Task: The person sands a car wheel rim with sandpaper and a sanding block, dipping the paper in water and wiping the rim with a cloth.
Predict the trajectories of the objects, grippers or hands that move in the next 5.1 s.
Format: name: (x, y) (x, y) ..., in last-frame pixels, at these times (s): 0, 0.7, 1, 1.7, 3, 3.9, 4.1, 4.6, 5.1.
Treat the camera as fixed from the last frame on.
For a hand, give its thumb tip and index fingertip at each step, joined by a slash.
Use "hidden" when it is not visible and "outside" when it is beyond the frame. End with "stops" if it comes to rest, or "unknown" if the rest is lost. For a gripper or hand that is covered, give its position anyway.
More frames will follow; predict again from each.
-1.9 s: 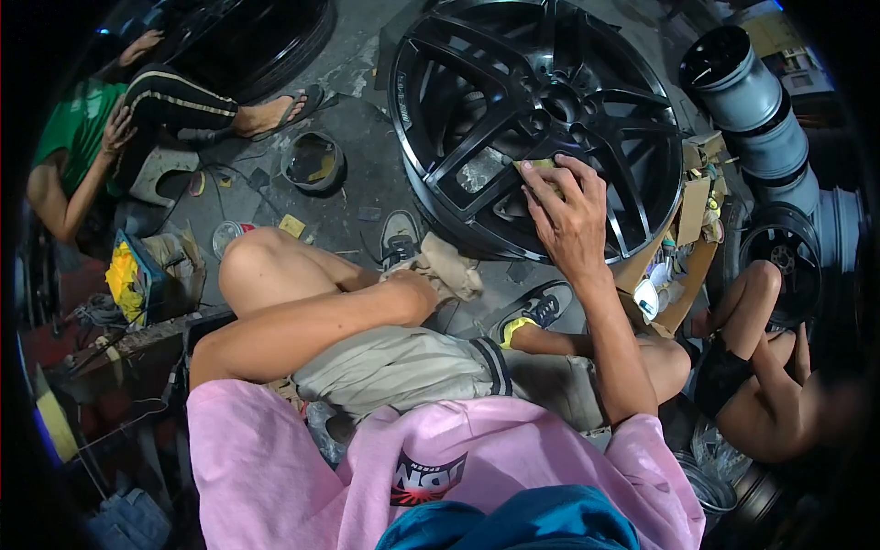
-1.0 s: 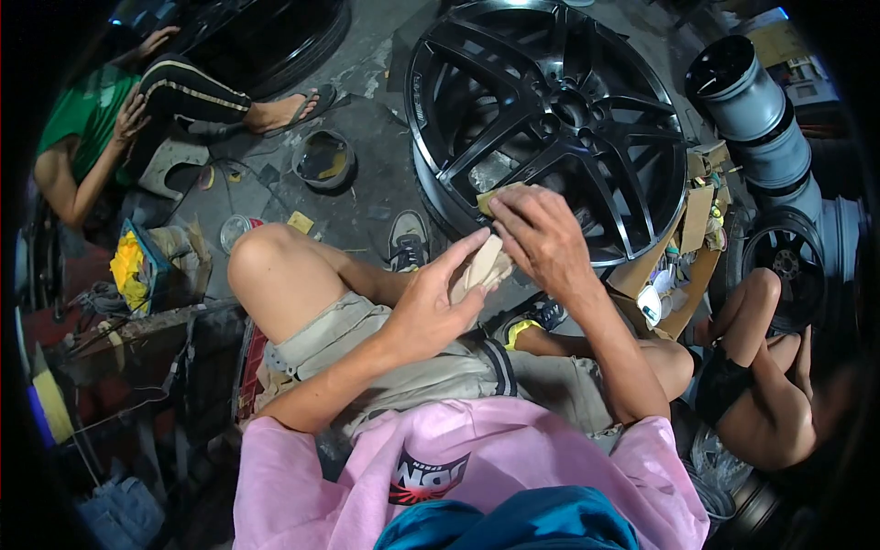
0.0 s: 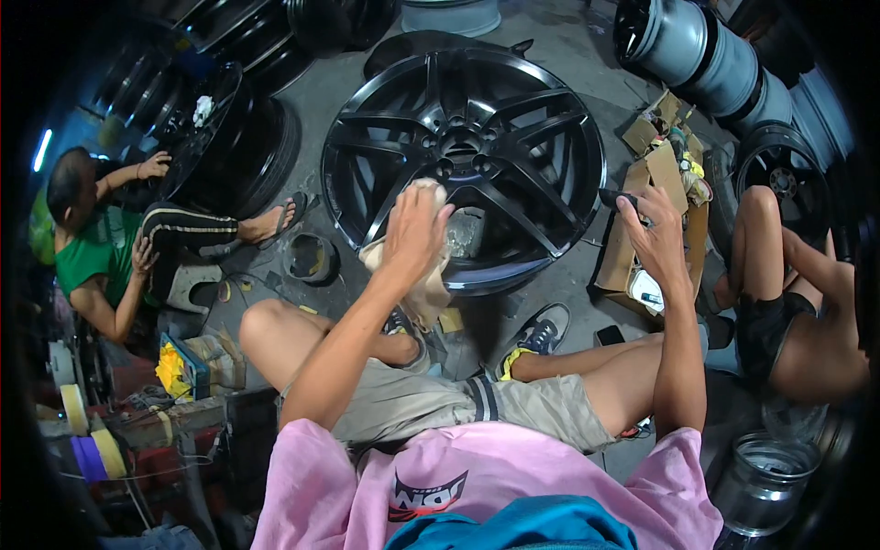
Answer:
beige wiping cloth: (417, 264) (425, 240) (486, 159) (575, 191) (585, 121) (314, 277) (360, 314) (435, 336) (435, 336)
sanding block with sandpaper: (616, 199) (633, 212) (652, 197) (680, 202) (660, 184) (632, 188) (634, 193) (634, 226) (579, 245)
left hand: (451, 210)/(439, 184) (477, 149)/(456, 159) outside/(504, 10) (608, 202)/(591, 162) (573, 88)/(565, 74) (302, 220)/(289, 224) (346, 312)/(336, 300) (372, 131)/(364, 132) (384, 128)/(368, 143)
right hand: (622, 204)/(626, 206) (626, 209)/(638, 218) (658, 196)/(670, 214) (683, 199)/(686, 215) (666, 180)/(682, 203) (634, 179)/(656, 199) (637, 180)/(654, 200) (636, 209)/(631, 223) (581, 221)/(574, 231)

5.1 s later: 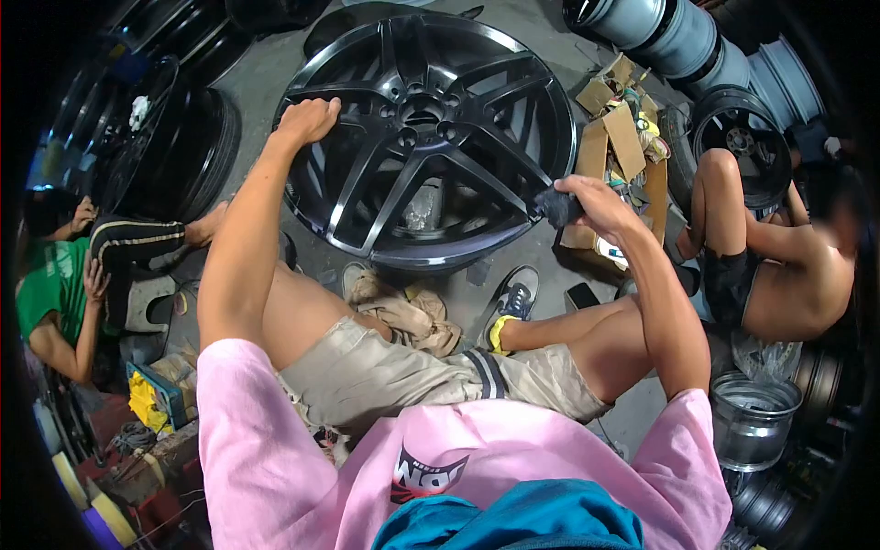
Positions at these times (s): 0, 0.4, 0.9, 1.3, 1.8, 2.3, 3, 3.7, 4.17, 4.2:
black five-spoke alloy wheel rim: (424, 132) (421, 142) (429, 128) (428, 127) (430, 127) (431, 130) (442, 146) stops
sanding block with sandpaper: (557, 206) (552, 198) (573, 126) (587, 149) (578, 160) (586, 120) (626, 141) (640, 146) (557, 253) (544, 266)
left hand: (337, 101)/(319, 119) (334, 118)/(318, 135) (351, 131)/(339, 147) (339, 78)/(323, 92) (351, 95)/(332, 139) (352, 125)/(354, 161) (309, 162)/(297, 157) (399, 171)/(356, 125) (414, 142)/(388, 99) (415, 135)/(395, 96)
right hand: (557, 182)/(550, 192) (559, 171)/(551, 181) (578, 102)/(574, 113) (589, 127)/(581, 134) (584, 139)/(575, 144) (588, 102)/(582, 108) (620, 115)/(633, 114) (623, 136)/(637, 141) (546, 249)/(548, 227) (532, 264)/(531, 240)

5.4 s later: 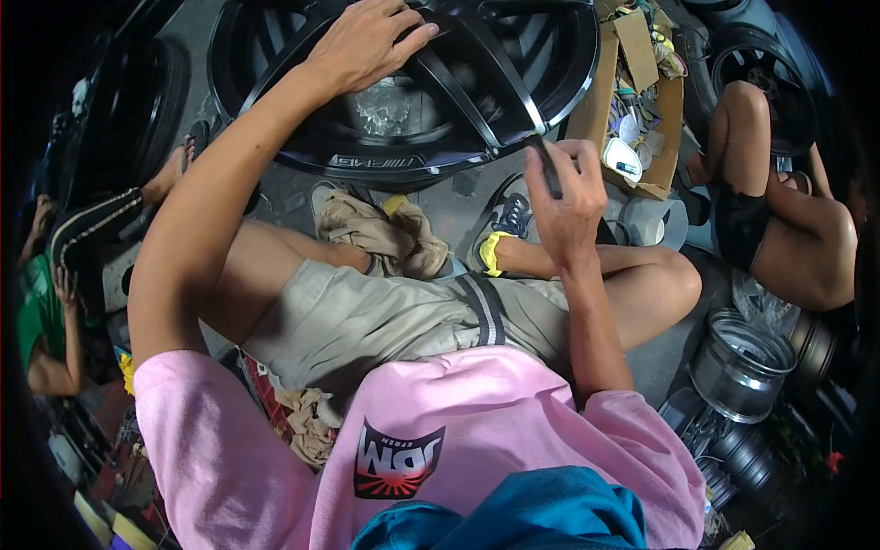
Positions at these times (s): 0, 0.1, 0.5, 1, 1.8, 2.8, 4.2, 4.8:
sanding block with sandpaper: (547, 166) (530, 172) (574, 175) (520, 165) (502, 163) stops
right hand: (530, 157)/(536, 139) (514, 163)/(521, 146) (561, 163)/(574, 154) (515, 180)/(517, 148) (497, 177)/(494, 147) (502, 179)/(497, 152) (502, 178)/(500, 147) (505, 183)/(494, 154)

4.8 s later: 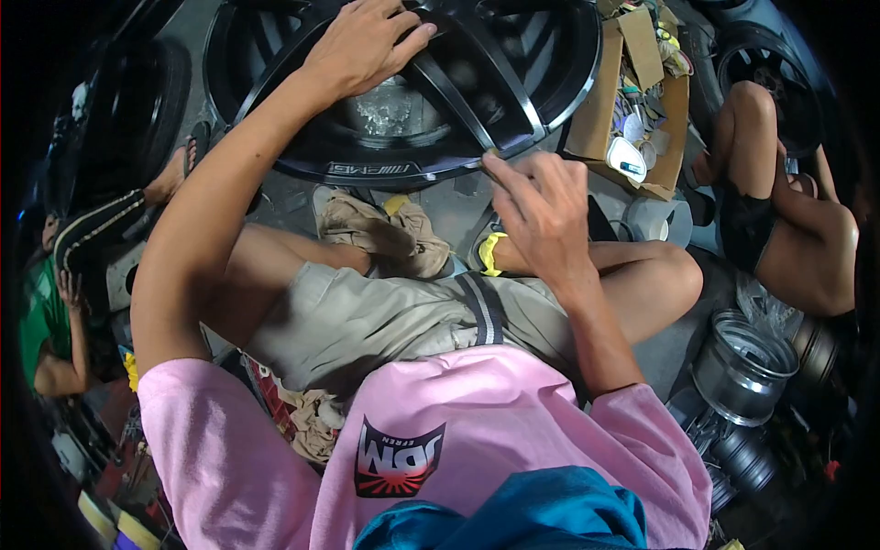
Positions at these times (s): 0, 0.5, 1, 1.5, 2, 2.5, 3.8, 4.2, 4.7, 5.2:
sanding block with sandpaper: (498, 164) (499, 160) (498, 162) (503, 174) (547, 195) (551, 191) (503, 162) (515, 168) (511, 168) (532, 166)
left hand: (426, 33)/(413, 29) (424, 34)/(417, 27) (425, 36)/(417, 28) (425, 36)/(415, 28) (452, 53)/(427, 24) (501, 168)/(467, 112) (473, 74)/(442, 67) stops
right hand: (501, 188)/(489, 159) (498, 182)/(493, 153) (501, 194)/(494, 155) (504, 199)/(499, 161) (534, 198)/(541, 179) (533, 190)/(556, 189) (499, 185)/(489, 156) (514, 196)/(503, 162) (503, 192)/(495, 162) (523, 184)/(514, 157)

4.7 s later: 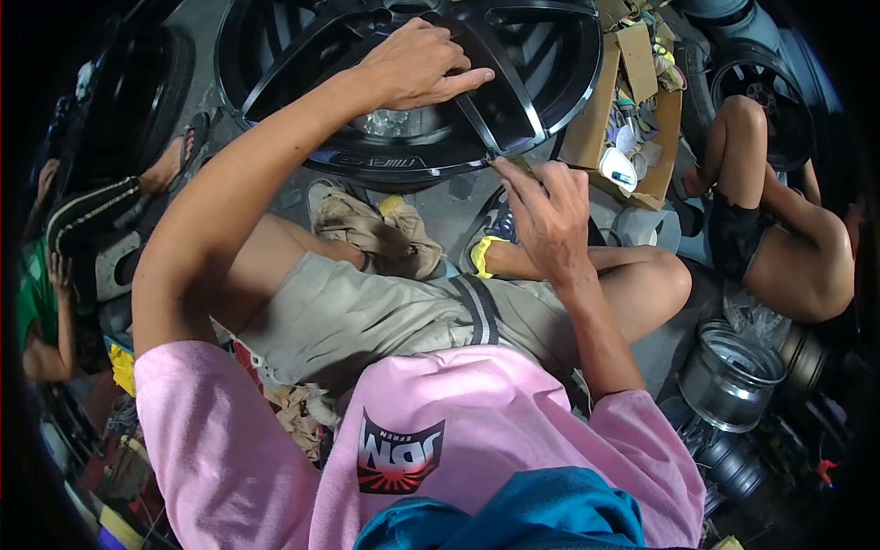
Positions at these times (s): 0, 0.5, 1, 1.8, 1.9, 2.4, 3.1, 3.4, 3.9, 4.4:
sanding block with sandpaper: (513, 168) (533, 167) (512, 160) (550, 170) (553, 162) (522, 170) (525, 163) (512, 164) (500, 150) (522, 185)
left hand: (483, 78)/(451, 71) (483, 77)/(447, 72) (482, 77)/(447, 71) (491, 134)/(451, 89) (498, 170)/(464, 106) (468, 106)/(449, 80) (406, 14)/(378, 13) (402, 19)/(375, 22) (398, 17)/(363, 19) (415, 34)/(382, 28)
right hand: (504, 191)/(499, 161) (524, 184)/(517, 157) (513, 191)/(497, 154) (536, 191)/(527, 160) (533, 179)/(535, 146) (508, 179)/(502, 149) (509, 185)/(509, 154) (504, 186)/(493, 153) (492, 173)/(483, 139) (512, 206)/(503, 170)

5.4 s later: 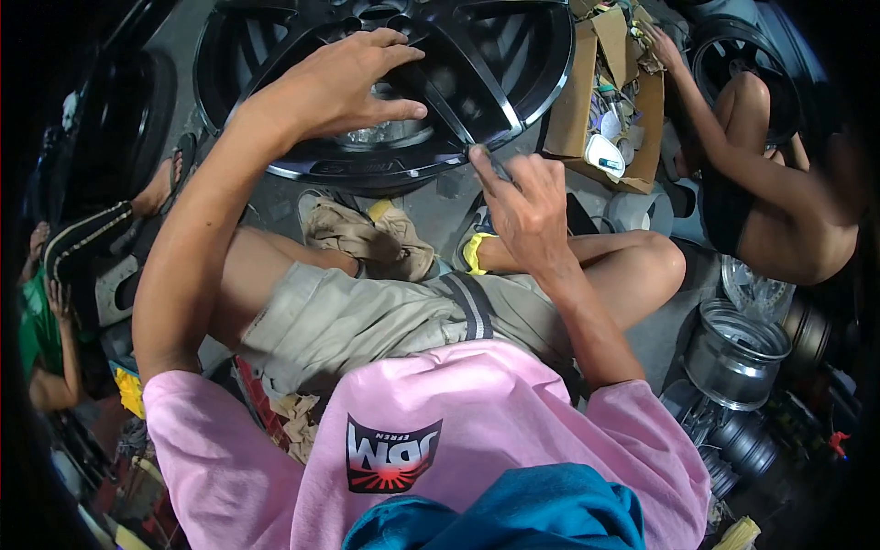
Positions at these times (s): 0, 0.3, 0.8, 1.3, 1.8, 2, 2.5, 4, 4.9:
sanding block with sandpaper: (491, 164) (493, 165) (514, 151) (518, 155) (496, 162) (503, 165) (463, 133) (409, 63) (520, 151)
left hand: (415, 110)/(415, 49) (412, 107)/(424, 60) (412, 101)/(425, 62) (407, 100)/(422, 61) (411, 103)/(423, 62) (405, 104)/(416, 61) (402, 96)/(411, 53) (365, 74)/(371, 33) (416, 126)/(419, 66)
right hand: (485, 186)/(473, 152) (491, 189)/(473, 146) (511, 175)/(495, 134) (508, 179)/(502, 141) (505, 184)/(488, 143) (508, 192)/(486, 151) (467, 162)/(447, 122) (412, 80)/(399, 58) (515, 178)/(508, 140)

